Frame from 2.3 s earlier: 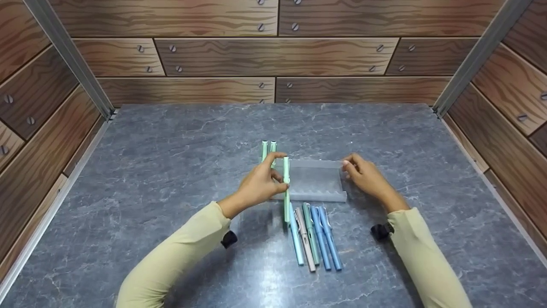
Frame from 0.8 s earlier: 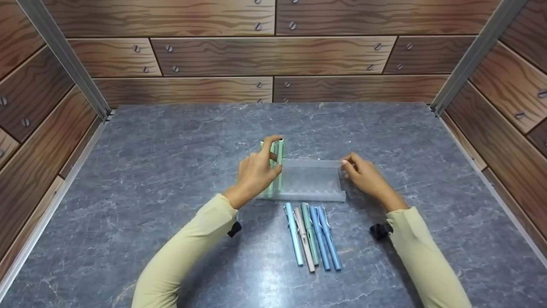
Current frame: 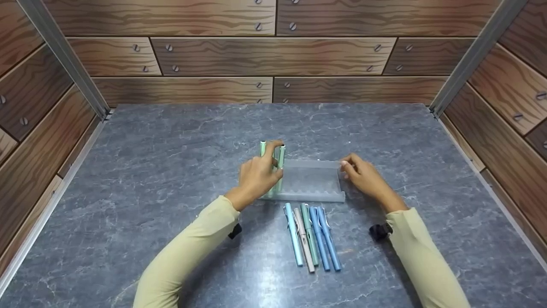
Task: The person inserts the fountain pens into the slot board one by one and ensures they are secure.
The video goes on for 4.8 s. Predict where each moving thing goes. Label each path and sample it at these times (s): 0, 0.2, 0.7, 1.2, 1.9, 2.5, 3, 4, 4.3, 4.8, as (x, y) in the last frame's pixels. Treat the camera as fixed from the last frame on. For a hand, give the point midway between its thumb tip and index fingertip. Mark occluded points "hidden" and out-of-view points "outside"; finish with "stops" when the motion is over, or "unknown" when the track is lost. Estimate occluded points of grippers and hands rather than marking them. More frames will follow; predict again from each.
left hand: (290, 160) (290, 161) (292, 162) (293, 160) (291, 157) (294, 163) (298, 182) (297, 213) (297, 217) (295, 217)

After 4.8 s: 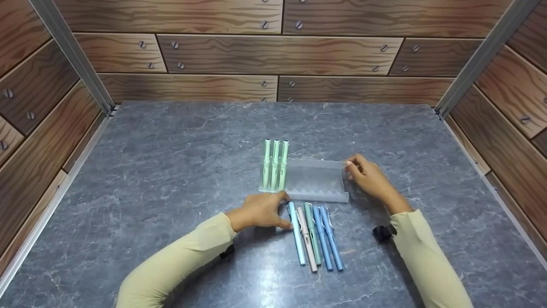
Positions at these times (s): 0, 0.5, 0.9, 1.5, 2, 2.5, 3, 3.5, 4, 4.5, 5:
light blue fountain pen: (297, 234) (297, 233) (294, 232) (285, 225) (285, 223) (291, 224) (291, 221) (289, 217) (287, 209) (288, 197) (291, 184)
left hand: (298, 216) (299, 217) (295, 216) (293, 208) (293, 207) (296, 208) (297, 204) (297, 201) (296, 193) (296, 182) (298, 171)

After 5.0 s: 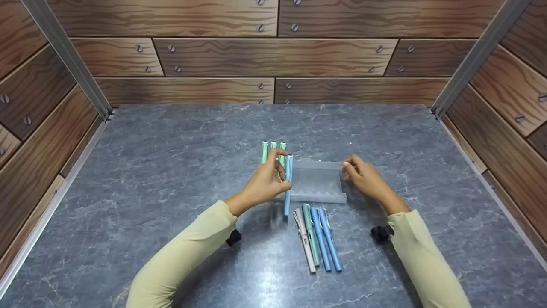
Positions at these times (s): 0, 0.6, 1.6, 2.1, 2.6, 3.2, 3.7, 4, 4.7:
light blue fountain pen: (288, 186) (287, 171) (289, 167) stops
left hand: (295, 172) (294, 160) (296, 158) (297, 161) (299, 161) (298, 158) (303, 168) (305, 175) (309, 200)

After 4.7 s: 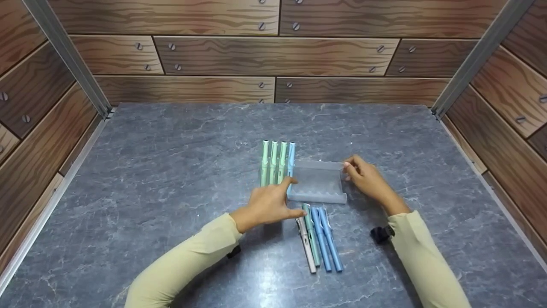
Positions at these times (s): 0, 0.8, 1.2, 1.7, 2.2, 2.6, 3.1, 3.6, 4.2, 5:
pinkish grey fountain pen: (306, 240) (306, 240) (306, 240) (306, 240) (305, 239) (303, 238) (300, 236) (299, 230) (298, 228) (295, 219)
left hand: (310, 200) (307, 221) (306, 223) (306, 223) (305, 223) (303, 223) (305, 220) (306, 214) (306, 212) (306, 203)

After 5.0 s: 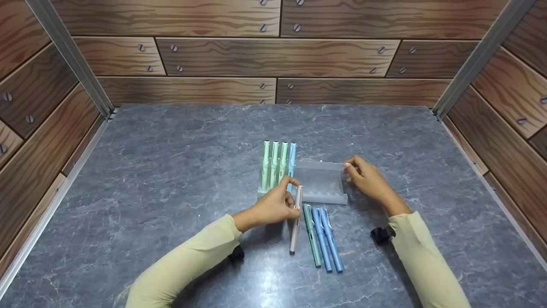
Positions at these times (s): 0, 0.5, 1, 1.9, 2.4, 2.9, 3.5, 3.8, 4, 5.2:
pinkish grey fountain pen: (296, 219) (297, 209) (297, 199) (298, 178) (299, 172) stops
left hand: (307, 203) (306, 194) (305, 185) (306, 168) (306, 163) stops

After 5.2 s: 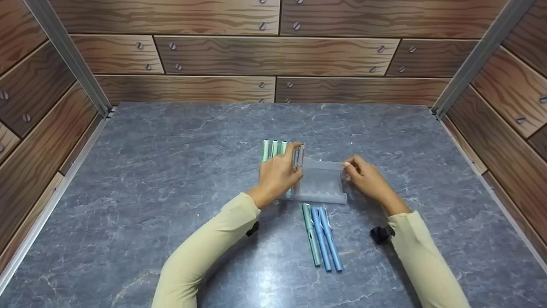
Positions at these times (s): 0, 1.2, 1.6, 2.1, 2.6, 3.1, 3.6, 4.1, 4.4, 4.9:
left hand: (307, 160) (314, 172) (317, 181) (322, 196) (324, 207) (322, 214) (318, 219) stops

